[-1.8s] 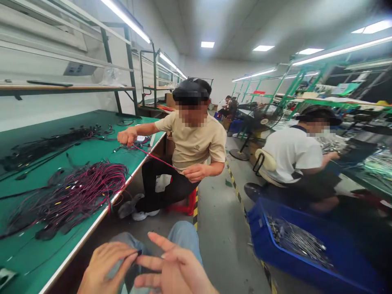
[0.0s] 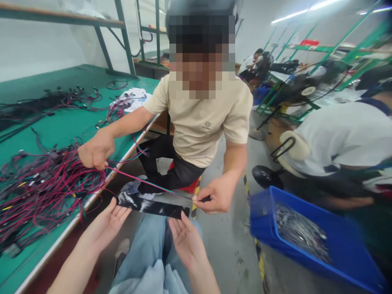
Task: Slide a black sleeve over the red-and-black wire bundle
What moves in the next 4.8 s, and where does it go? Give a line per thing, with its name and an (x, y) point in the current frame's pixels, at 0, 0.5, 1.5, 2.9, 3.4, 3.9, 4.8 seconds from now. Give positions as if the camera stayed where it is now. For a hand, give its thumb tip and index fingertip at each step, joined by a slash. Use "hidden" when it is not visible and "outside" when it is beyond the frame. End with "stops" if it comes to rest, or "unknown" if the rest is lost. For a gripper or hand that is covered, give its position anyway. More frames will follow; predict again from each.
black tape strip (sleeve): (153, 207) (152, 197) (153, 193) (152, 192) (152, 190) stops
left hand: (115, 200)/(122, 194) (118, 191)/(125, 186) (121, 183)/(129, 176) (124, 183)/(131, 178) (123, 181)/(131, 175) (121, 180)/(128, 174) (118, 174)/(124, 168)
right hand: (181, 213)/(180, 213) (180, 207)/(178, 205) (182, 201)/(186, 197) (175, 200)/(178, 200) (176, 199)/(178, 198) (176, 199)/(178, 198) (179, 204)/(183, 200)

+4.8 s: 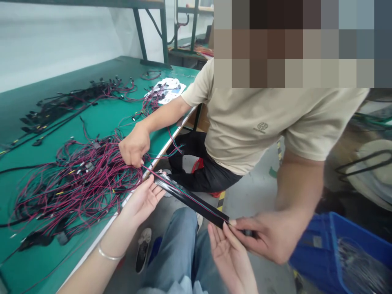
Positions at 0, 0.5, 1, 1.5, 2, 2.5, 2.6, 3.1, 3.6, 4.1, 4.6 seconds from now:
black tape strip (sleeve): (189, 199) (187, 199) (194, 204) (194, 199) (200, 208) (204, 204) (205, 202) (190, 198) (192, 199) (202, 206) (193, 197)
left hand: (155, 176)/(161, 170) (148, 172)/(157, 165) (171, 198)/(184, 181) (185, 195)/(189, 192) (189, 201)/(186, 197) (199, 205)/(204, 193) (212, 213)/(214, 201) (229, 230)/(228, 225) (212, 231)/(220, 223) (203, 199)/(199, 213) (196, 196)/(197, 207)
right hand: (223, 225)/(228, 221) (220, 222)/(224, 217) (211, 243)/(218, 221) (213, 213)/(213, 207) (227, 223)/(226, 226) (239, 225)/(226, 212) (243, 225)/(230, 206) (232, 241)/(215, 237) (231, 231)/(229, 237) (234, 231)/(232, 240) (225, 236)/(225, 235)

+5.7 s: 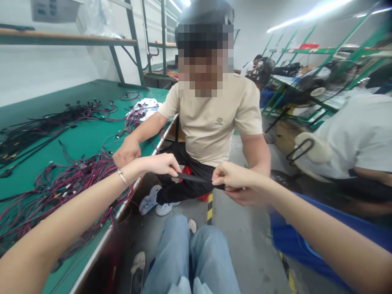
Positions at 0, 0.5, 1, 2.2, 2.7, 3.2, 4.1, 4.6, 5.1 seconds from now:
black tape strip (sleeve): (187, 177) (184, 175) (185, 181) (185, 178) (182, 193) (182, 192) (178, 195) (185, 196) (183, 197)
left hand: (176, 177)/(181, 174) (160, 170)/(158, 170) (168, 166)/(167, 160) (161, 169)/(177, 171) (162, 185)/(160, 182) (157, 181)/(158, 179) (152, 178)/(149, 182) (167, 183)/(175, 183) unknown

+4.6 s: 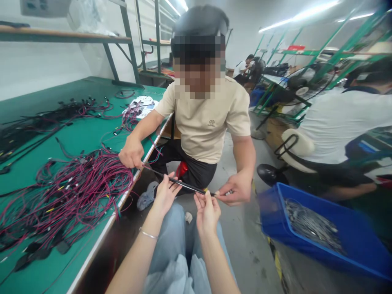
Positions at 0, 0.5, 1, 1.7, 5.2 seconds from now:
black tape strip (sleeve): (182, 184) (180, 185) (181, 183) (179, 183) (175, 179)
right hand: (208, 190)/(208, 198) (205, 192)/(204, 198) (207, 190)/(207, 196) (206, 189)/(206, 192) (186, 186)/(192, 188)

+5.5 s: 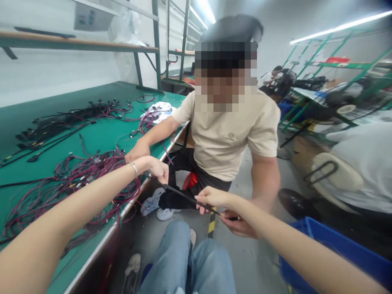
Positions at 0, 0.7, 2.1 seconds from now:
right hand: (193, 200)/(199, 210) (186, 197)/(191, 197) (217, 215)/(220, 217)

